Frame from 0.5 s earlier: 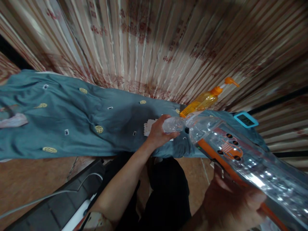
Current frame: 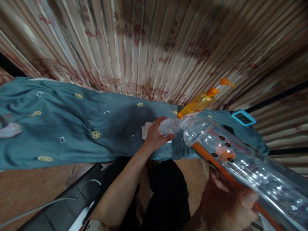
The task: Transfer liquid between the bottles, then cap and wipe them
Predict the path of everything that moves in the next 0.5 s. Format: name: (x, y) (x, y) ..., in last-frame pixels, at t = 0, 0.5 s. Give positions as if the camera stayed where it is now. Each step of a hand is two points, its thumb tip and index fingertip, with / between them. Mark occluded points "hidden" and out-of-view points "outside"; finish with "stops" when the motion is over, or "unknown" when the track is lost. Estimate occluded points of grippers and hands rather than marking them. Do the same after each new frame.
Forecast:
right hand: (247, 183)/(247, 162) (242, 172)/(270, 167)

